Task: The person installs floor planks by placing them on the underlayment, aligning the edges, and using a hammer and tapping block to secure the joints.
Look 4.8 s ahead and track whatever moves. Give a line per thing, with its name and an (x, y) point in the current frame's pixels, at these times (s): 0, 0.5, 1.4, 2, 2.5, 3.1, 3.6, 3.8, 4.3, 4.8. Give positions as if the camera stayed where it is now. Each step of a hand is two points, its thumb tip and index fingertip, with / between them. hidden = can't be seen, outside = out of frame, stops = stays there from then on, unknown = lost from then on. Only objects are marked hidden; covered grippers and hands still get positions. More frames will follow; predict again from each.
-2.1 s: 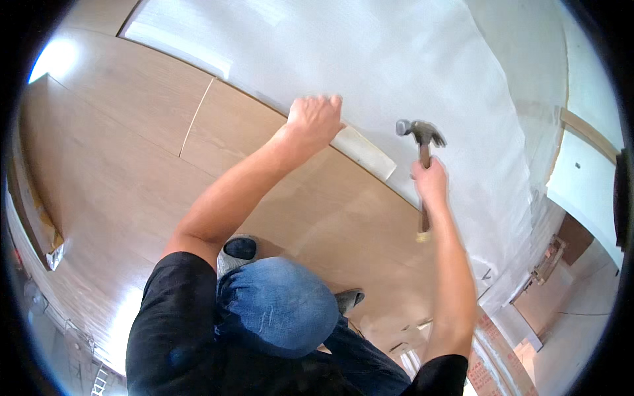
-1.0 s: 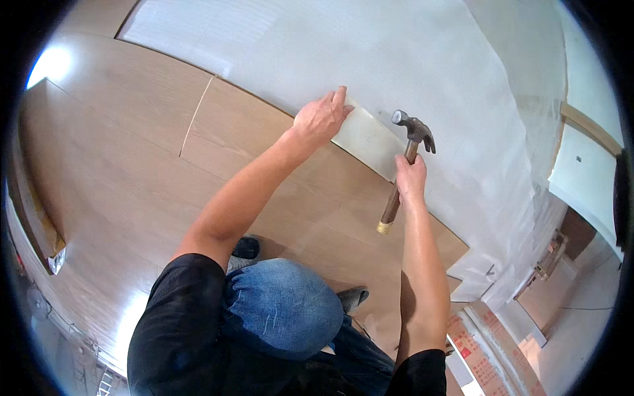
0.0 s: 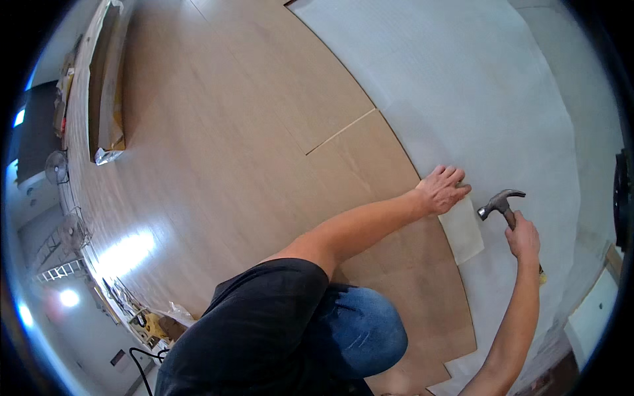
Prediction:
claw hammer: (509, 217) (509, 224) (426, 373) outside (522, 318) (508, 305) (479, 329) (476, 342) (458, 348) (459, 344)
white tapping block: (460, 226) (466, 225) (460, 228) (481, 274) (484, 315) (488, 309) (482, 313) (488, 326) (470, 341) (469, 338)
left hand: (460, 197)/(468, 191) (464, 203)/(471, 192) (445, 212)/(467, 198) (466, 270)/(487, 259) (471, 313)/(485, 310) (471, 314)/(485, 305) (426, 313)/(444, 304) (419, 315)/(428, 302) (449, 331)/(456, 322) (451, 346)/(454, 341)
right hand: (511, 230)/(517, 220) (508, 239)/(515, 231) (419, 378)/(424, 378) outside (518, 326)/(521, 320) (505, 311)/(507, 304) (477, 332)/(483, 327) (476, 347)/(484, 341) (455, 348)/(456, 348) (457, 344)/(456, 346)

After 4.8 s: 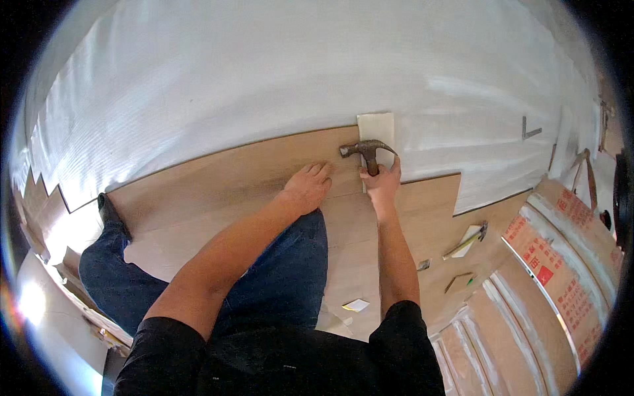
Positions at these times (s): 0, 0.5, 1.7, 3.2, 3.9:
claw hammer: (371, 165) (429, 178) hidden (409, 170) (333, 142)
white tapping block: (376, 145) (378, 152) hidden (389, 158) (319, 129)
left hand: (322, 191)/(326, 180) (343, 180)/(359, 167) (391, 163)/(370, 162) (83, 190)/(84, 179) (259, 341)/(263, 344)
right hand: (362, 170)/(374, 170) (417, 175)/(421, 176) (421, 171)/(430, 165) (400, 156)/(408, 152) (304, 163)/(314, 144)

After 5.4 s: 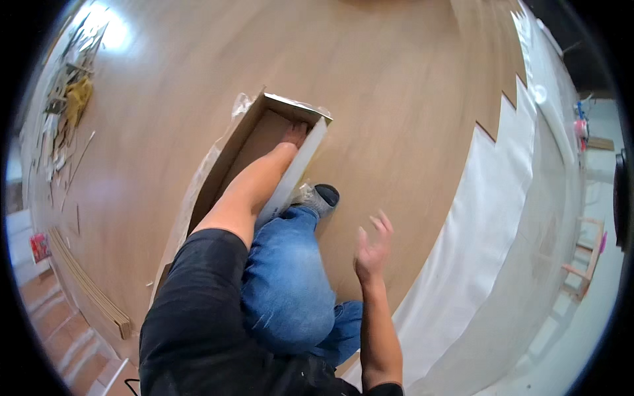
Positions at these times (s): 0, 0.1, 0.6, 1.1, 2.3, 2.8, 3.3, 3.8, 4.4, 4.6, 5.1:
wood-look floor plank: (253, 158) (304, 163) (309, 184) (306, 188) (202, 102) (384, 223) (535, 341) (510, 259) (501, 238) stops
left hand: (305, 135)/(305, 125) (356, 154)/(358, 143) (353, 155)/(349, 145) (365, 119)/(350, 130) (140, 142)/(144, 144) unknown
right hand: (363, 232)/(373, 219) (364, 202)/(370, 186) (345, 192)/(352, 190) (346, 182)/(360, 161) (447, 250)/(444, 239) outside (537, 352)/(528, 360) (470, 337)/(459, 345) (462, 327)/(451, 336) (461, 333)/(451, 341) (457, 335)/(447, 343)

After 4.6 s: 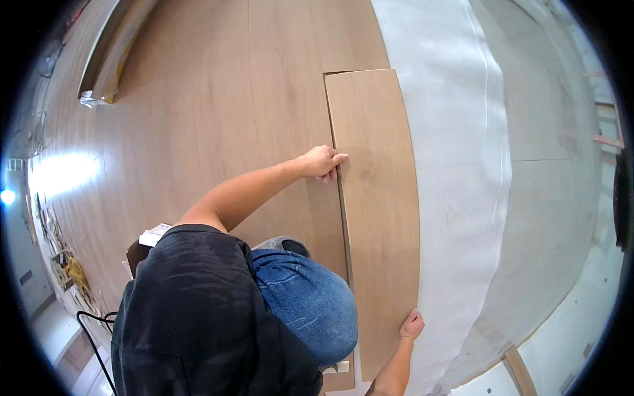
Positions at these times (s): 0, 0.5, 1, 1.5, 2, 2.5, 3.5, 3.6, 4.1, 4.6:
wood-look floor plank: (379, 213) (377, 210) (367, 228) (358, 229) (362, 238) (380, 245) (387, 220) (388, 221) (385, 219) (377, 218)
left hand: (346, 156)/(335, 171) (342, 139)/(339, 154) (329, 78)/(337, 89) (318, 73)/(332, 82) (321, 81)/(331, 92) (340, 98)/(355, 106) (349, 124)/(328, 142) (349, 125)/(329, 139) (427, 214)/(415, 201) (423, 206)/(403, 198)
right hand: (415, 308)/(411, 316) (410, 312)/(406, 321) (381, 353)/(375, 360) (379, 330)/(373, 342) (378, 335)/(371, 342) (397, 331)/(392, 340) (417, 292)/(415, 305) (418, 292)/(415, 305) (411, 287)/(411, 300) (405, 292)/(405, 302)

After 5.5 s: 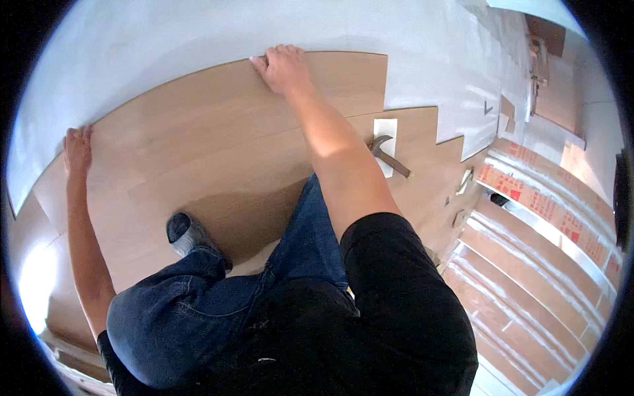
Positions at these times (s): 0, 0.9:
wood-look floor plank: (203, 114) (174, 115)
left hand: (88, 130)/(85, 128) (148, 225)/(122, 221)
right hand: (253, 64)/(269, 61) (385, 149)/(394, 143)

